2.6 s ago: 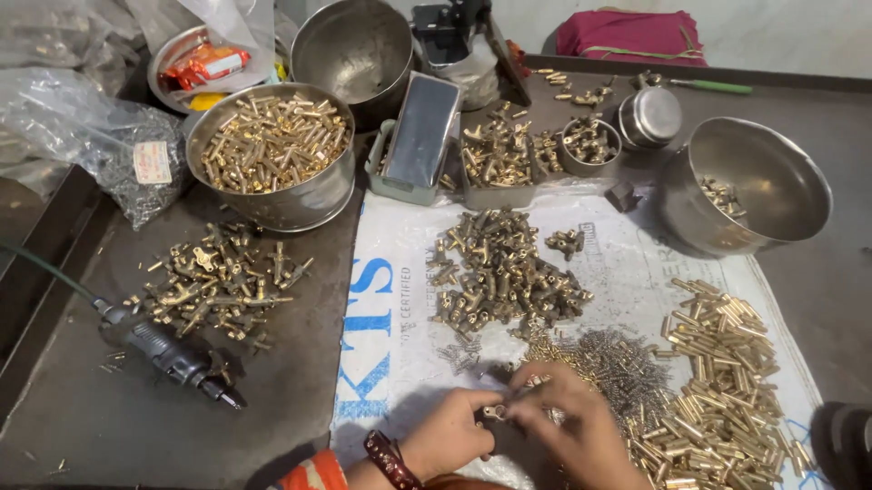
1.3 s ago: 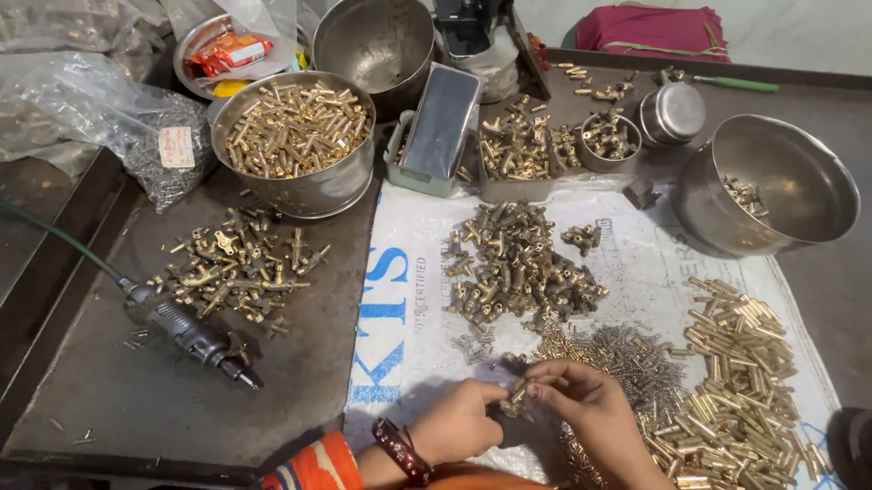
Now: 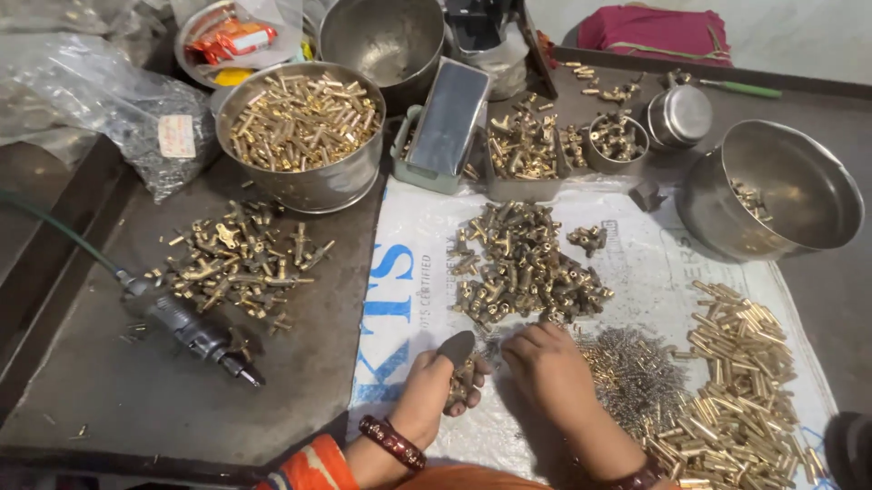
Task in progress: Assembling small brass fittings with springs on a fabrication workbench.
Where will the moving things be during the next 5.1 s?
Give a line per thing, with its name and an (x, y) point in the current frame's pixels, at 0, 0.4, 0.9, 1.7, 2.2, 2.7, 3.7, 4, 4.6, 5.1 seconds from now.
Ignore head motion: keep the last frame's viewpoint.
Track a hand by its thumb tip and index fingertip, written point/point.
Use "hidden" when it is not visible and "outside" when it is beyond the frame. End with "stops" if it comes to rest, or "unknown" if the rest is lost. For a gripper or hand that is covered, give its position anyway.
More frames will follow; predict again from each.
brass valve fitting: (463, 378) (463, 372) (469, 392) (468, 410) hidden hidden hidden hidden hidden hidden
brass valve fitting: hidden hidden hidden (558, 314) (481, 376) (477, 386) (490, 388) (492, 397) (485, 397) (476, 385)
left hand: (462, 346)/(483, 371) (462, 335)/(479, 363) (466, 355)/(486, 373) (493, 368)/(505, 395) (490, 391)/(504, 376) (483, 403)/(499, 388) (496, 408)/(511, 397) (500, 411)/(511, 399) (499, 373)/(506, 396) (479, 344)/(493, 385)
right hand: (510, 359)/(507, 346) (502, 368)/(497, 346) (498, 390)/(495, 374) (551, 324)/(556, 306) (502, 370)/(500, 349) (502, 386)/(503, 372) (605, 328)/(601, 314) (533, 380)/(525, 367) (536, 360)/(534, 341) (530, 356)/(531, 344)

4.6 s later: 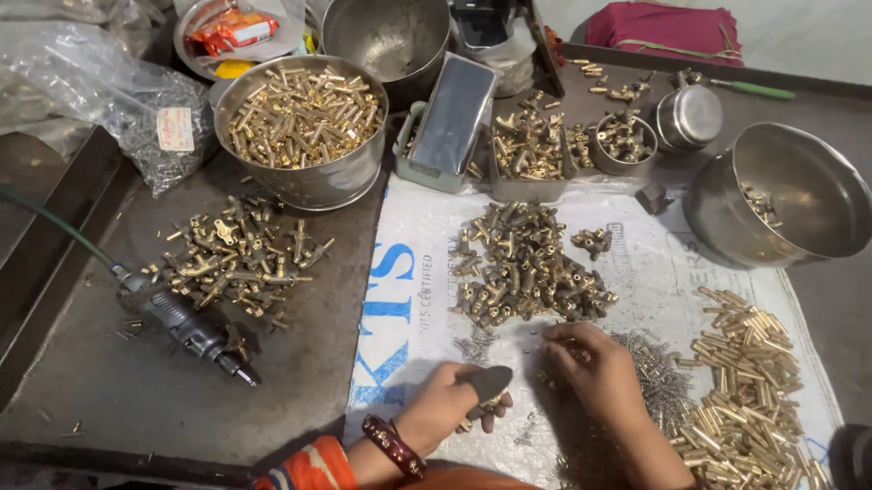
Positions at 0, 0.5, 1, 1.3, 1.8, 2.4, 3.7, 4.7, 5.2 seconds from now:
brass valve fitting: hidden hidden hidden hidden hidden (609, 302) (487, 381) (493, 386) (491, 378)
brass sleeve: hidden hidden hidden hidden hidden hidden hidden (711, 292) (509, 367)
left hand: (503, 381)/(510, 403) (483, 350)/(496, 392) (478, 372)/(489, 383) (481, 374)/(492, 388) (302, 299)/(303, 288) (496, 432)/(518, 422) (497, 401)/(504, 387) (499, 408)/(515, 395) (492, 402)/(512, 393)
right hand: (540, 368)/(539, 348) (534, 364)/(535, 351) (509, 408)/(511, 394) (502, 406)/(506, 396) (513, 416)/(521, 408) (611, 314)/(611, 289) (544, 338)/(548, 326) (720, 314)/(725, 300) (541, 367)/(534, 347)

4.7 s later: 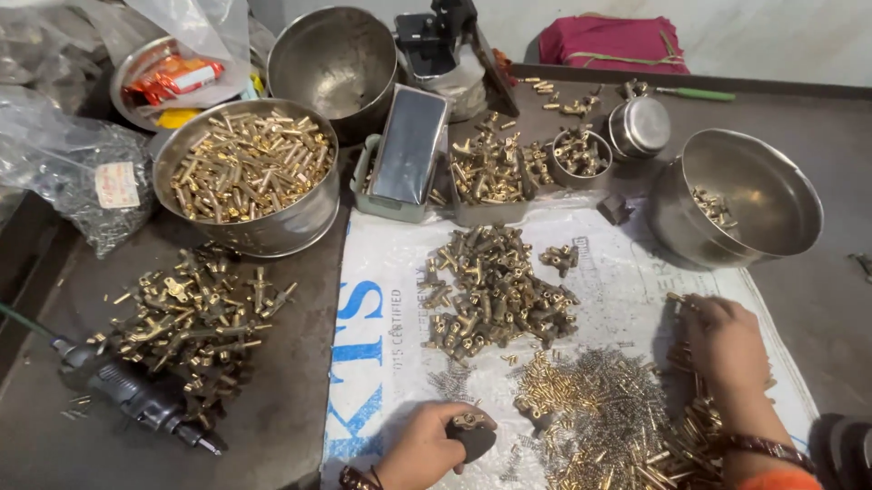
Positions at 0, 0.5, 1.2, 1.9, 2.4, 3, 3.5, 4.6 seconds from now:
brass valve fitting: (470, 421) (467, 412) (468, 422) (460, 449) hidden hidden hidden hidden
brass sleeve: (677, 298) (485, 399) (478, 415) hidden hidden hidden (673, 389) (648, 379)
left hand: (478, 444)/(493, 428) (469, 439)/(490, 426) (460, 443)/(477, 436) (477, 416)/(476, 447) (478, 420)/(478, 453) (475, 420)/(474, 453) (475, 424)/(475, 452) (473, 421)/(473, 444)
right hand: (688, 320)/(691, 304) (516, 395)/(508, 374) (493, 415)/(494, 404) (514, 378)/(510, 363) (637, 384)/(645, 369) (854, 417)/(855, 404) (722, 404)/(710, 385) (668, 406)/(660, 402)

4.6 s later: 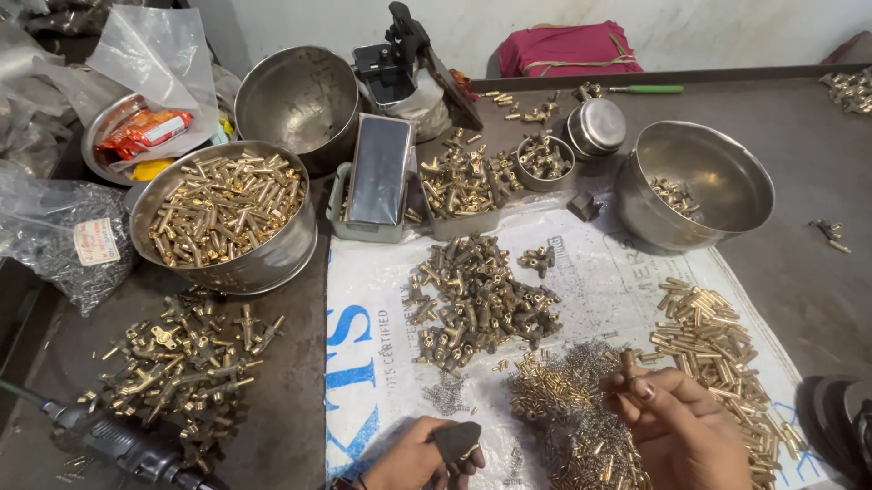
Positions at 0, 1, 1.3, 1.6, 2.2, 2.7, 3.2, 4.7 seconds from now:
left hand: (470, 433)/(473, 456) (468, 435)/(471, 459) (458, 432)/(463, 444) (460, 424)/(463, 450) (464, 416)/(473, 449) (445, 392)/(463, 429) (445, 403)/(465, 420) (498, 466)/(496, 434)
right hand: (650, 388)/(642, 386) (641, 364)/(630, 356) (821, 347)/(815, 338) (692, 349)/(680, 346) (521, 376)/(517, 360) (496, 395)/(493, 382) (470, 426)/(470, 414) (519, 365)/(518, 358)

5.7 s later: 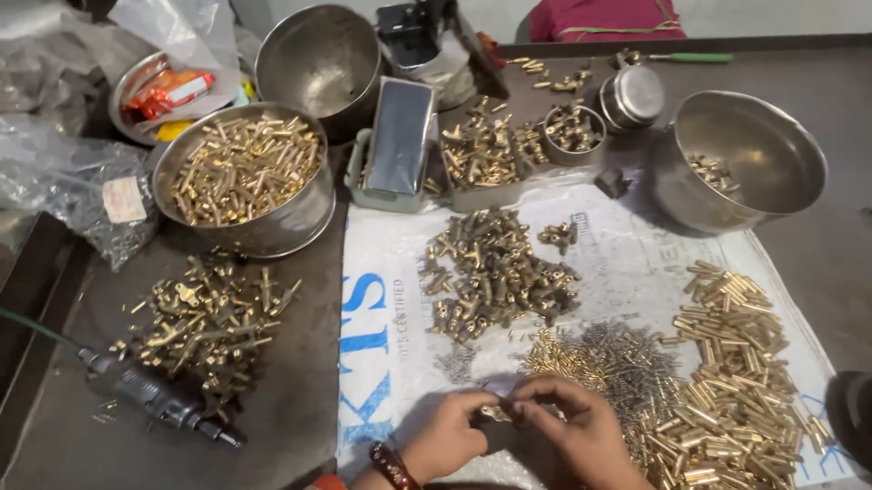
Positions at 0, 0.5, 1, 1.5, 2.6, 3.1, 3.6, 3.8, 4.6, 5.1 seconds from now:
brass valve fitting: (495, 412) (494, 408) (489, 414) (492, 400) (475, 425) (467, 399) (473, 411) stops
brass sleeve: hidden hidden (692, 273) (530, 370) hidden hidden hidden hidden hidden hidden
left hand: (500, 432)/(508, 411) (490, 432)/(514, 417) (493, 432)/(512, 427) (489, 425)/(513, 410) (492, 395)/(496, 423) (463, 363)/(480, 399) (473, 373)/(489, 394) (473, 387)/(487, 404) (477, 375)/(510, 376) (476, 371)/(510, 377)
right hand: (527, 410)/(523, 397) (581, 346)/(578, 332) (702, 301)/(692, 283) (554, 366)/(547, 358) (537, 342)/(532, 328) (512, 365)/(510, 354) (491, 407)/(492, 395) (488, 412)/(492, 402) (493, 394)/(486, 360) (487, 401)/(487, 361)

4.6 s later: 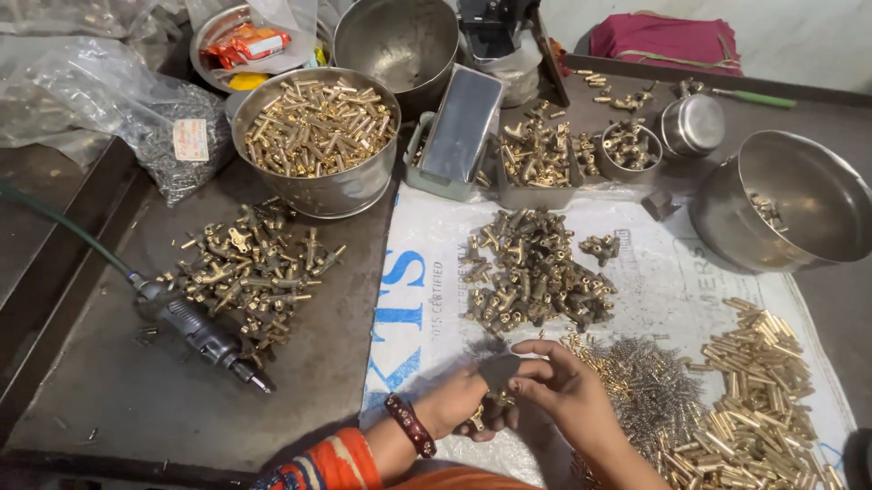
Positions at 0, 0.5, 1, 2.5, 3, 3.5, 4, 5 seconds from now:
brass valve fitting: (499, 400) (494, 403) hidden (475, 397) (475, 383) hidden hidden hidden
brass valve fitting: hidden hidden hidden hidden hidden (591, 293) (589, 299) (486, 377)
left hand: (508, 363)/(538, 370) (507, 358)/(537, 371) (536, 433)/(524, 426) (478, 367)/(493, 373) (481, 343)/(491, 372) (487, 371)/(502, 383) (501, 392)/(510, 399) (500, 394)/(507, 398)
right hand: (519, 384)/(515, 351) (512, 390)/(517, 352) (563, 371)/(560, 351) (502, 396)/(505, 383) (513, 409)/(520, 398) (586, 323)/(586, 303) (583, 313)/(591, 291) (537, 368)/(538, 349)

